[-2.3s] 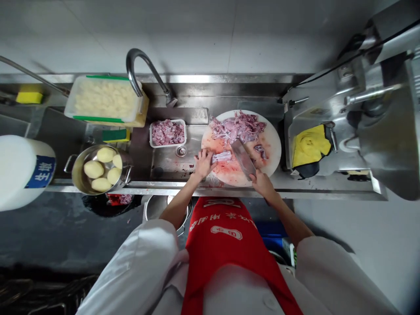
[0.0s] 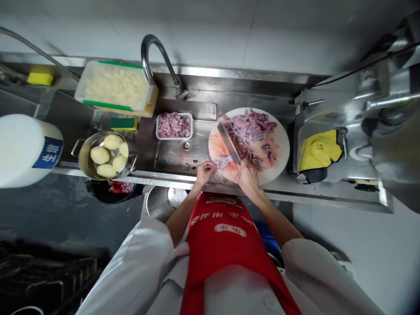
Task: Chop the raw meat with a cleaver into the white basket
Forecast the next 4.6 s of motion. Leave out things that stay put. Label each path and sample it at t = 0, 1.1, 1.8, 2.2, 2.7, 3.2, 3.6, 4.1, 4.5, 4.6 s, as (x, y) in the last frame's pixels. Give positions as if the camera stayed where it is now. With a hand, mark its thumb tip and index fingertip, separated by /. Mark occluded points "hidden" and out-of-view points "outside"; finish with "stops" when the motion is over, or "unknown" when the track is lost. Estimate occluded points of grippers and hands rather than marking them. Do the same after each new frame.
steel cleaver: (230, 145) (237, 164) (229, 150) (237, 154) (248, 158) (238, 136) (236, 133) (220, 148) (218, 150) (224, 149)
raw meat piece: (223, 162) (220, 161) (224, 161) (222, 161) (224, 156) (213, 164) stops
left hand: (218, 166)/(214, 167) (215, 160)/(212, 161) (222, 163)/(222, 164) (220, 157)/(217, 157) (220, 163)/(215, 163) (214, 177)/(210, 178) (212, 175)/(209, 176) (210, 172)/(207, 174) stops
right hand: (238, 166)/(240, 164) (242, 182)/(243, 179) (238, 171)/(240, 169) (244, 171)/(245, 169) (253, 175)/(254, 174) (243, 162)/(246, 160) (239, 159)/(242, 157) (230, 164)/(232, 162) (227, 167)/(230, 165) (234, 165)/(236, 164)

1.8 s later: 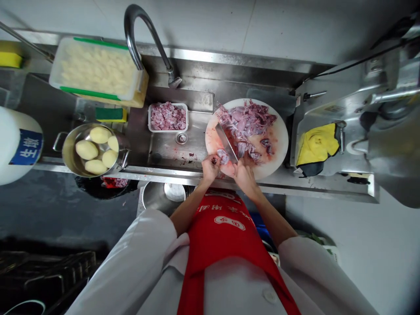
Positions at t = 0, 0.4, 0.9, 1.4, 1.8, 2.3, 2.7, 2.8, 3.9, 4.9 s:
steel cleaver: (228, 145) (235, 150) (247, 153) (237, 130) (235, 128) (218, 143) (216, 145) (222, 145) (217, 140) (273, 162)
raw meat piece: (222, 157) (221, 157) (222, 152) (211, 161) (211, 161) (211, 161) (211, 161) (211, 161) (212, 158) (240, 152)
left hand: (220, 159)/(220, 160) (218, 152)/(215, 153) (219, 160)/(213, 159) (212, 174)/(208, 175) (210, 172)/(207, 173) (208, 169)/(204, 170) (208, 168)/(204, 170) (210, 167)/(206, 168) (214, 159)/(215, 158) (231, 154)/(230, 152)
right hand: (237, 167)/(238, 164) (243, 167)/(244, 165) (252, 171)/(252, 169) (241, 158)/(244, 156) (238, 155)/(241, 153) (229, 160)/(231, 158) (226, 163)/(228, 161) (232, 161)/(234, 160) (227, 158)/(230, 156) (269, 181)/(269, 183)

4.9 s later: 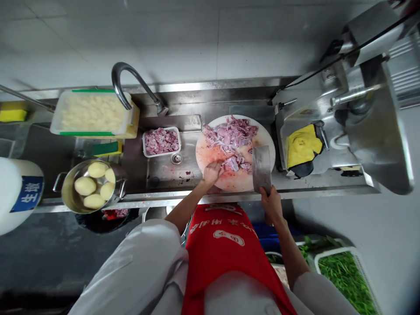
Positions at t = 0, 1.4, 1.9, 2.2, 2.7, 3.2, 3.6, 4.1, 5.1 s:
steel cleaver: (262, 170) (262, 185) (251, 178) (229, 172) (233, 168) (230, 159) (230, 164) (234, 164) (219, 169)
raw meat piece: (230, 164) (231, 164) (225, 167) (218, 171) (216, 174) (216, 174) (216, 174) (216, 174) (212, 175)
left hand: (222, 168)/(221, 165) (235, 164)/(233, 163) (217, 173)/(224, 172) (216, 180)/(217, 180) (208, 182)/(210, 184) (209, 183)/(206, 182) (208, 183)/(206, 184) (207, 183)/(207, 183) (208, 184)/(210, 183)
right hand: (262, 189)/(263, 190) (262, 204)/(263, 205) (257, 198)/(258, 198) (239, 191)/(240, 188) (242, 187)/(243, 185) (240, 178)/(241, 176) (239, 180)/(239, 178) (246, 181)/(247, 180) (231, 188)/(231, 187)

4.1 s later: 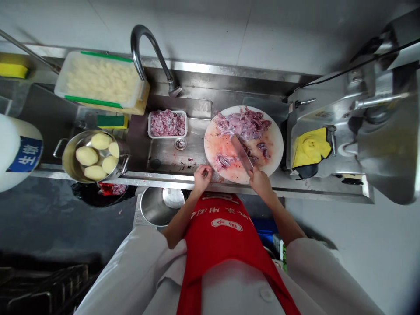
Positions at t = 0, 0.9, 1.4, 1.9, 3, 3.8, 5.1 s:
steel cleaver: (243, 155) (227, 158) (225, 151) hidden (259, 151) (229, 146) (223, 147)
left hand: (213, 169)/(213, 170) (214, 171)/(215, 170) (214, 171)/(214, 172) (215, 170)/(214, 171) (235, 165)/(229, 157) (230, 166)/(230, 164) (231, 168)/(224, 156)
right hand: (252, 173)/(253, 172) (237, 177)/(236, 177) (231, 170)/(233, 169) unknown

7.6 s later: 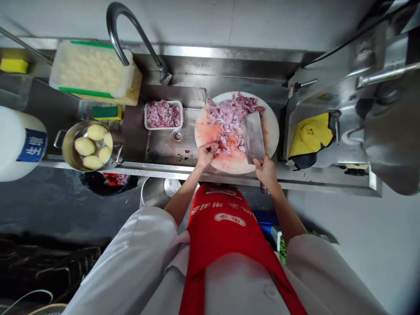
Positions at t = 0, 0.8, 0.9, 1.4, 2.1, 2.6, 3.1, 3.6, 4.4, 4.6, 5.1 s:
steel cleaver: (254, 139) (230, 153) (232, 166) (261, 175) (257, 170) (257, 176) (251, 167) (241, 168) (242, 167) (240, 163) (233, 156)
raw meat piece: (222, 145) (210, 152) (209, 154) (223, 154) (223, 155) (215, 153) (196, 133) (179, 124) (151, 107) hidden hidden
raw meat piece: hidden hidden hidden hidden hidden hidden hidden hidden hidden (212, 112) (222, 112)
left hand: (218, 146)/(219, 147) (210, 151)/(210, 152) (208, 148)/(208, 150) (230, 154)/(229, 154) (229, 156)/(229, 154) (220, 157)/(219, 158) (200, 128)/(203, 130) unknown
right hand: (255, 160)/(257, 157) (241, 175)/(242, 173) (243, 182)/(243, 180) (264, 194)/(265, 195) (258, 187)/(259, 188) (255, 192)/(256, 194) (250, 184)/(252, 187) (241, 184)/(243, 187) (240, 183)/(240, 184) (239, 180)/(240, 181) (240, 173)/(239, 172)

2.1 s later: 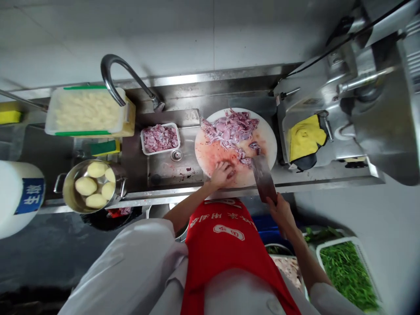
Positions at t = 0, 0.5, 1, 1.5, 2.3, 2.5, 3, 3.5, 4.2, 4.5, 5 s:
steel cleaver: (264, 180) (265, 186) (258, 178) (248, 181) (248, 179) (245, 176) (238, 170) (252, 163) (252, 164) (252, 164) (226, 156)
raw meat piece: (227, 171) (219, 170) (198, 154) (180, 148) (150, 137) hidden hidden hidden hidden hidden hidden
raw meat piece: hidden hidden hidden hidden hidden (209, 131) (219, 131) (223, 162) (213, 155) (216, 161) (203, 180)
left hand: (233, 170)/(233, 169) (224, 172)/(224, 173) (200, 148)/(203, 149) unknown
right hand: (268, 197)/(269, 198) (267, 204)/(268, 205) (260, 196)/(263, 198) (251, 198)/(254, 200) (250, 196)/(250, 197) (248, 194)/(249, 194) (248, 186)/(246, 185) (262, 178)/(261, 177) (260, 179)/(260, 178) (260, 180)/(261, 179) (238, 174)/(238, 172)

